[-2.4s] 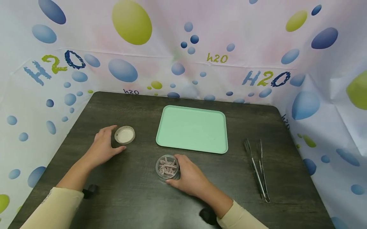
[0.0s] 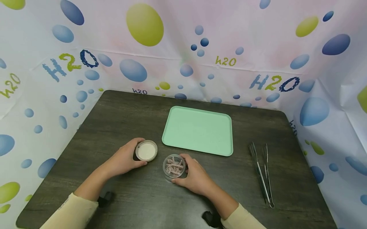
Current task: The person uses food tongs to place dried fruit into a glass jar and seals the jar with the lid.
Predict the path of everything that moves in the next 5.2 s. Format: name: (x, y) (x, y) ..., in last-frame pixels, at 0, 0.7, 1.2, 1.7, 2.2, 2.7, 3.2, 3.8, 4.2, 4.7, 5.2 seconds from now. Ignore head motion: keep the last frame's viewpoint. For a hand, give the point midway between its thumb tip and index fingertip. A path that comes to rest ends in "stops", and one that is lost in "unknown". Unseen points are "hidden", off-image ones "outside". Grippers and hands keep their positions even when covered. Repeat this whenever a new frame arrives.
round cream jar lid: (146, 151) (161, 162) (171, 167) (178, 167) (180, 166) (180, 166) (179, 165) (180, 167) (180, 170) (179, 174) (179, 169)
glass jar of dried fruit: (174, 167) (183, 166) (185, 168) (190, 171) (192, 171) (192, 171) (191, 170) (192, 172) stops
left hand: (145, 151) (160, 162) (172, 166) (182, 165) (183, 165) (183, 164) (181, 163) (184, 166) (184, 170) (181, 176) (181, 165)
right hand: (175, 168) (183, 167) (185, 168) (186, 171) (185, 171) (185, 172) (186, 172) (185, 172) (185, 174) stops

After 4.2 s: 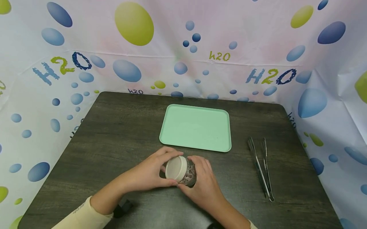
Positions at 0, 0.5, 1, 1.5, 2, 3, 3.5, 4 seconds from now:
left hand: (180, 169) (177, 175) (177, 164) (178, 170) (177, 175) (180, 169) (181, 166) (183, 168)

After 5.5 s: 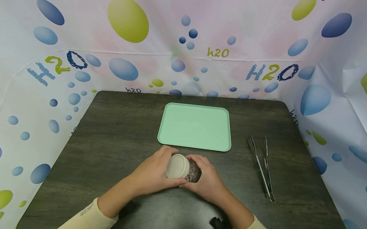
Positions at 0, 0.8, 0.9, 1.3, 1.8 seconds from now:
round cream jar lid: (178, 167) (183, 160) (184, 159) (191, 156) (192, 159)
glass jar of dried fruit: (191, 171) (193, 167) (194, 166) stops
left hand: (182, 166) (184, 162) (185, 161) (189, 159) (190, 162)
right hand: (181, 172) (187, 164) (188, 162) (193, 161) (193, 163)

